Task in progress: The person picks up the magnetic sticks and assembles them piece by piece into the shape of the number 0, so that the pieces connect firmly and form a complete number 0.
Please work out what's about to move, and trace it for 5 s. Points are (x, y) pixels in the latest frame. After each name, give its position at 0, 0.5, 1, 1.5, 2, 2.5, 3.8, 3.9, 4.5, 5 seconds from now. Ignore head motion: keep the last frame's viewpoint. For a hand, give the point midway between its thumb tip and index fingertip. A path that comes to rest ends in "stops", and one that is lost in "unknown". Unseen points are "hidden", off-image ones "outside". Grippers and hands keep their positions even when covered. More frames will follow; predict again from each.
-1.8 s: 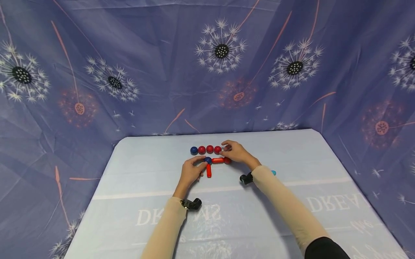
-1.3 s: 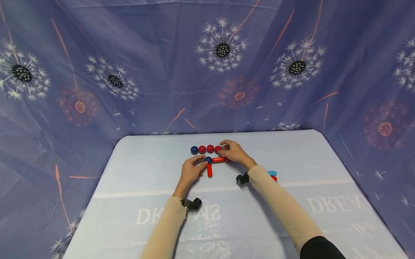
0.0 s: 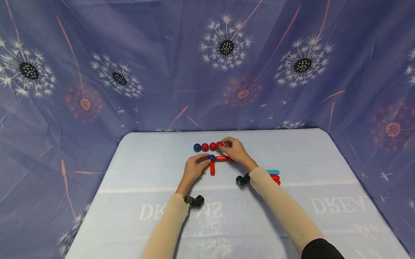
red magnetic ball: (220, 145) (220, 143) (223, 145) (223, 153) (220, 166) (215, 176) stops
left hand: (211, 159) (210, 159) (211, 158) (211, 158) (210, 158) (210, 158) (211, 158) (211, 158) (209, 159) (211, 171)
right hand: (220, 145) (221, 144) (225, 145) (224, 154) (220, 168) (216, 178) stops

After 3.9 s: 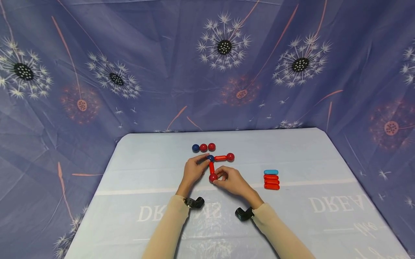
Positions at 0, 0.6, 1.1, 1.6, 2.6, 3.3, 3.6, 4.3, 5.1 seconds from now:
light blue magnetic stick: (271, 172) (271, 172) (271, 172) (271, 172) (271, 172) (271, 172) (271, 172) (270, 170) (261, 167)
left hand: (209, 158) (208, 160) (210, 172) (211, 176) stops
right hand: (214, 180) (214, 179) (214, 177) (228, 169) (281, 171) (280, 173) (278, 173) (278, 172) (268, 169)

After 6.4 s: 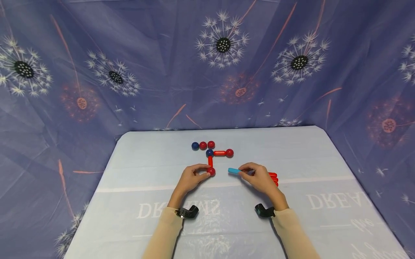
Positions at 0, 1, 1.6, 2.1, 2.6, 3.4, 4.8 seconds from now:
light blue magnetic stick: (234, 171) (224, 175) (221, 174) (221, 175) (221, 176) (217, 181) (212, 182)
right hand: (240, 174) (229, 177) (226, 176) (229, 177) (227, 180) (220, 186) (216, 184)

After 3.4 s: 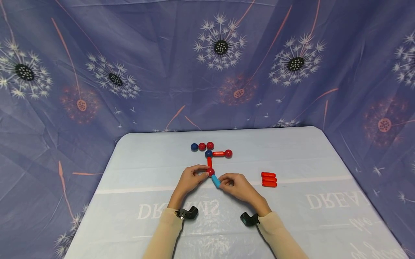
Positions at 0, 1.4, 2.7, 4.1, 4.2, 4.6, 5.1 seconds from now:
right hand: (219, 186) (215, 185) (213, 192) (213, 189) (213, 187) (212, 177) (212, 146)

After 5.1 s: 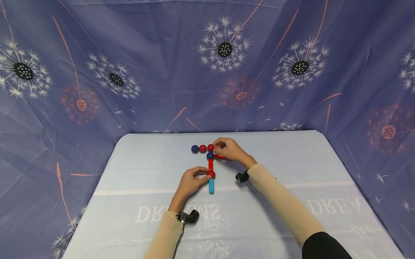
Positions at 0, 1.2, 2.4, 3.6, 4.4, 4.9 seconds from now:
red magnetic ball: (211, 147) (212, 146) (219, 158) (217, 192) (215, 198) (214, 197)
right hand: (213, 149) (212, 144) (221, 159) (217, 194) (215, 199) (214, 199)

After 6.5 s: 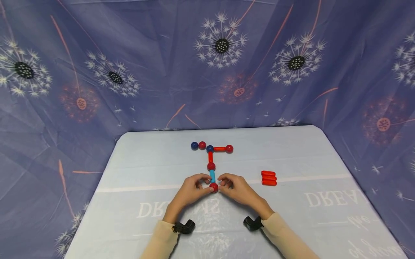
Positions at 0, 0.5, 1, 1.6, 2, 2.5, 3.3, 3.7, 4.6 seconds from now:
red magnetic stick: (268, 173) (268, 173) (268, 173) (266, 172) (268, 171) (259, 167) (233, 169) (227, 175) (224, 182)
right hand: (218, 186) (258, 175) (273, 174) (273, 174) (272, 172) (265, 169) (237, 172) (231, 177) (229, 184)

